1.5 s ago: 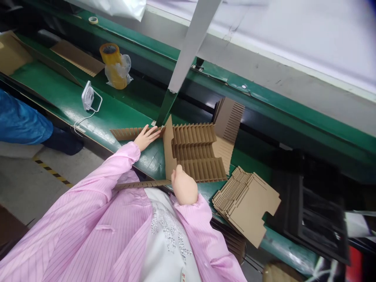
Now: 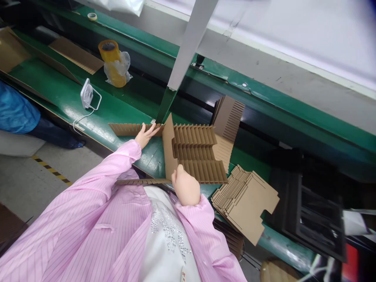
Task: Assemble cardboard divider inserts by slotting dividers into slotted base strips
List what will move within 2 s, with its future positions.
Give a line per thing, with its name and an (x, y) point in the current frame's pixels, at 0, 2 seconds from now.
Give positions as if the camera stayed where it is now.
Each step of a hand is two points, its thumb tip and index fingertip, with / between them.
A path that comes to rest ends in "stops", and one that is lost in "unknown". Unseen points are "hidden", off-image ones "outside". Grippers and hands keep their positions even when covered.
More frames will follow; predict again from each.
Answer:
left hand: (149, 139)/(163, 135) (157, 155)/(168, 151)

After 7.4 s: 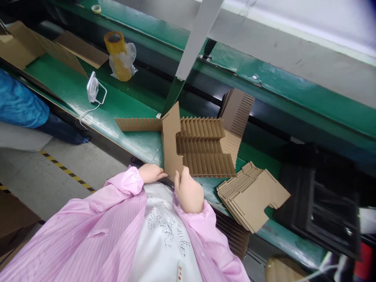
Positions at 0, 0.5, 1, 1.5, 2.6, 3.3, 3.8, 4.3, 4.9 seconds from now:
notched cardboard divider: (171, 141) (168, 141) (166, 140) (165, 139) (165, 141) (165, 140) (165, 139) (165, 140) (162, 142)
right hand: (178, 174)/(181, 169) (174, 167)/(176, 167) (172, 168)/(174, 168) (170, 167)/(171, 165) (172, 162)/(174, 163) (171, 160)/(173, 162) (172, 158)/(173, 160) (172, 160)/(175, 159) (166, 161)/(171, 163)

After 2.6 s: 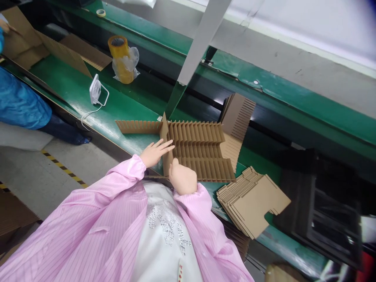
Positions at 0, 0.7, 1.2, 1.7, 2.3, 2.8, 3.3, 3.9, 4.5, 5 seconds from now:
notched cardboard divider: (260, 204) (260, 204) (260, 204) (260, 204) (260, 204) (260, 204) (277, 191) (311, 163) (170, 143) (161, 147)
right hand: (172, 165)/(174, 166) (171, 164)/(173, 166) (172, 162)/(174, 164) (172, 163)/(175, 163) (166, 164)/(171, 167) (192, 159)/(199, 153) unknown

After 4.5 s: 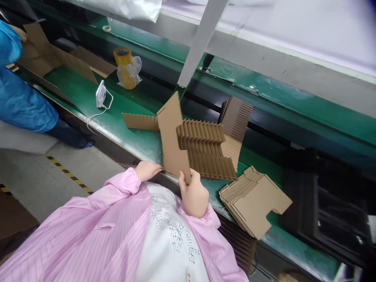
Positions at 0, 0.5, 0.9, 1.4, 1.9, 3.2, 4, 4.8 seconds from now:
notched cardboard divider: (172, 139) (164, 144) (165, 144) (166, 144) (165, 140) (166, 139) (163, 140) (161, 143)
left hand: (161, 170)/(160, 169) (161, 169)/(159, 170) (162, 170)/(161, 171) (162, 172)/(162, 172) (159, 150)/(159, 149) (148, 128)/(156, 117) stops
right hand: (181, 173)/(187, 171) (169, 172)/(172, 160) (171, 172)/(175, 160) (172, 170)/(178, 157) (173, 170)/(179, 156) (173, 169)/(177, 154) (169, 165)/(169, 150) (167, 166)/(166, 152)

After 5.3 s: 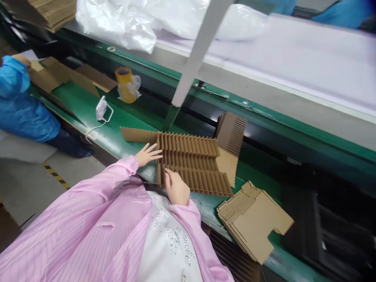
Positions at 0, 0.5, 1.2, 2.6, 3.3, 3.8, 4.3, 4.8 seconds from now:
notched cardboard divider: (262, 224) (265, 219) (321, 193) (166, 155) (158, 152) (157, 153) (157, 152) (157, 148)
left hand: (147, 158)/(161, 158) (148, 158)/(159, 152) (147, 161)/(162, 154) (154, 184)/(156, 183) (155, 184)/(156, 185) (152, 162)/(163, 157) (151, 162)/(165, 157) (149, 152)/(163, 146)
right hand: (170, 175)/(169, 169) (257, 241)/(260, 246) (244, 226)/(252, 233) (171, 191)/(177, 180) (161, 184)/(165, 173) (160, 184)/(162, 174) (160, 180)/(162, 172) (160, 176)/(163, 167)

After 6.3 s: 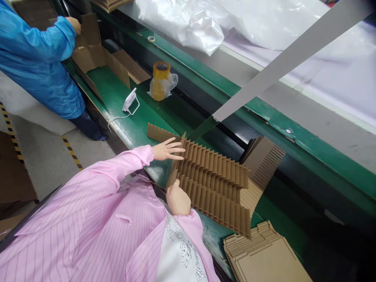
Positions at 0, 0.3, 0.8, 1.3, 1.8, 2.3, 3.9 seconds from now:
cardboard divider grid with slotted base strips: (208, 182) (206, 181) (198, 171) (198, 169) (202, 171) (211, 177) (201, 172)
notched cardboard divider: (274, 266) (274, 266) (274, 266) (281, 270) (293, 236) (195, 160) (173, 156)
left hand: (167, 153)/(181, 160) (162, 155)/(177, 160) (159, 152)/(171, 155) (162, 152)/(174, 154) (168, 163)/(179, 152) (157, 183)/(164, 183) (165, 170)/(171, 168)
right hand: (172, 187)/(176, 182) (170, 185)/(173, 185) (270, 260)/(273, 262) outside (261, 277)/(270, 278) (185, 198)/(196, 199) (169, 183)/(171, 182)

